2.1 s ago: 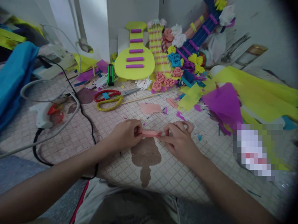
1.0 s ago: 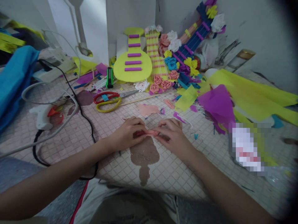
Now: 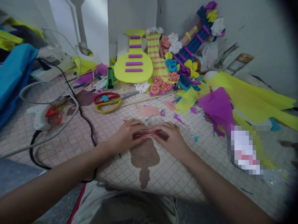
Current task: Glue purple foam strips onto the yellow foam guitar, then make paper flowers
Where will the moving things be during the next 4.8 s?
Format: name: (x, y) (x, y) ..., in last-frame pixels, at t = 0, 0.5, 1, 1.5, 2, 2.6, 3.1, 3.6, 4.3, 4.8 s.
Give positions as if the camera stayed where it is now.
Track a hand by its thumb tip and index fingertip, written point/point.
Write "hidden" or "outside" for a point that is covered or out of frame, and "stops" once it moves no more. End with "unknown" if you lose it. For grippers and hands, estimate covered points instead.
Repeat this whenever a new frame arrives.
narrow folded pink paper strip: (148, 133) (150, 133) (149, 134) (146, 136) (146, 136) (147, 136) (148, 135) (146, 132) (127, 117) (123, 122)
left hand: (147, 137)/(150, 132) (146, 136)/(148, 136) (144, 135)/(146, 136) (145, 138)/(146, 138) (144, 136)/(144, 137) (142, 137)/(143, 136) (143, 136)/(145, 137) (141, 133)/(143, 133) (110, 85)/(108, 84) (111, 82)/(107, 79)
right hand: (153, 135)/(152, 133) (152, 136)/(150, 132) (151, 137)/(151, 135) (150, 138)/(147, 138) (151, 137)/(154, 139) (153, 138)/(153, 139) (151, 137)/(148, 137) (154, 132)/(150, 134) (138, 120)/(140, 124) (134, 123)/(136, 127)

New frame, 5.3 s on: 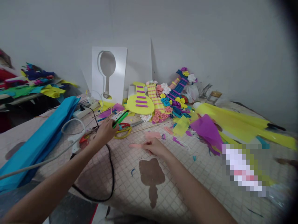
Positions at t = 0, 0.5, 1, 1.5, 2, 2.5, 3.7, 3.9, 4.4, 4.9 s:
green utility knife: (120, 119) (122, 148) (123, 153) (127, 151) (130, 141) stops
wide pink paper piece: (153, 135) (153, 135) (153, 135) (152, 135) (162, 135) (159, 134) (161, 136) stops
left hand: (118, 125)/(116, 124) (119, 159)/(117, 155) (119, 162)/(118, 159) (131, 151)/(131, 146) (161, 135)/(160, 137) (156, 131)/(156, 140) (155, 139)/(158, 134) (156, 142)/(160, 139) (157, 142)/(160, 140) (157, 141)/(154, 138)
right hand: (143, 147)/(144, 150) (137, 146)/(140, 148) (136, 145)/(139, 149) (154, 140)/(152, 134) (164, 135)/(165, 143) (170, 140)/(166, 133) (175, 143)/(172, 137) (176, 144)/(172, 136) (176, 145)/(174, 139) (174, 142)/(174, 140)

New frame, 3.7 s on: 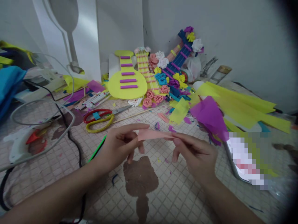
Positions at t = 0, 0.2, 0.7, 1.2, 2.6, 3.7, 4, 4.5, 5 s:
wide pink paper piece: (155, 134) (157, 140) (159, 136) (158, 135) (159, 140) (160, 137) (161, 137) (154, 152) (148, 153)
left hand: (145, 138)/(149, 128) (146, 144)/(153, 139) (147, 145)/(153, 141) (148, 141)/(143, 137) (153, 144)/(153, 146) (153, 147)/(153, 146) (154, 149)/(153, 147) (157, 150)/(160, 152) (148, 150)/(147, 158)
right hand: (176, 142)/(172, 135) (176, 144)/(174, 136) (177, 146)/(177, 141) (174, 142)/(176, 139) (166, 138)/(171, 130) (172, 132)/(175, 124) (176, 129)/(180, 122) (167, 143)/(167, 134) (169, 140)/(170, 143)

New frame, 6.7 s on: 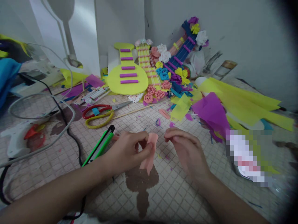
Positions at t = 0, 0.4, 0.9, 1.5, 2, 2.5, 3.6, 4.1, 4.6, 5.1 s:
wide pink paper piece: (150, 152) (150, 153) (157, 154) (158, 156) (149, 144) (153, 156) (152, 161) (152, 162) (151, 163) (151, 160)
left hand: (151, 145)/(148, 154) (152, 144)/(148, 153) (159, 150)/(159, 156) (160, 153)/(163, 158) (152, 140)/(152, 146) (157, 149)/(157, 146) (155, 146)/(154, 158) (158, 148)/(153, 160) stops
right hand: (173, 136)/(168, 138) (164, 139)/(165, 137) (160, 144)/(162, 145) (161, 146)/(163, 146) (167, 146)/(165, 152) (160, 146)/(160, 149) (158, 147)/(157, 148) (161, 145)/(157, 144) (156, 144)/(154, 144) (157, 142)/(155, 145)

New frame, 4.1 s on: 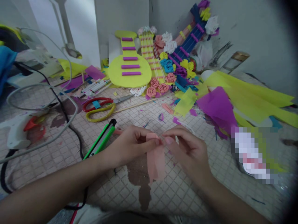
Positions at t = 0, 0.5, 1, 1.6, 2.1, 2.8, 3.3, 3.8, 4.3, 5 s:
left hand: (162, 143)/(157, 155) (163, 146)/(160, 158) (162, 143)/(158, 156) (163, 147)/(162, 158) (161, 143)/(157, 157) (160, 143)/(155, 158) (160, 141)/(153, 156) (160, 138)/(157, 137) (161, 139)/(162, 140) (163, 139)/(160, 136)
right hand: (165, 140)/(161, 139) (160, 139)/(157, 139) (161, 137)/(158, 139) (161, 135)/(159, 140) (160, 134)/(158, 138) (161, 136)/(158, 138) stops

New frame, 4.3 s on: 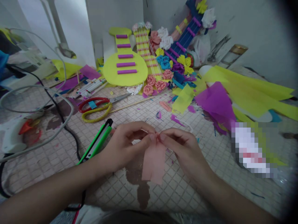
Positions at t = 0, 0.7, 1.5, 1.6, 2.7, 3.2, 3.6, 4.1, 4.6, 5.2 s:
wide pink paper piece: (154, 159) (150, 160) (151, 161) (151, 161) (151, 160) (152, 159) (153, 159) (155, 158) (154, 156) (156, 152)
left hand: (156, 137)/(158, 138) (158, 138)/(157, 135) (158, 139)/(158, 148) (158, 139)/(158, 147) (158, 141)/(158, 147) (157, 139)/(157, 148) (157, 140)/(157, 148) (153, 141)/(150, 155) (156, 143)/(154, 154) (151, 151)/(141, 157)

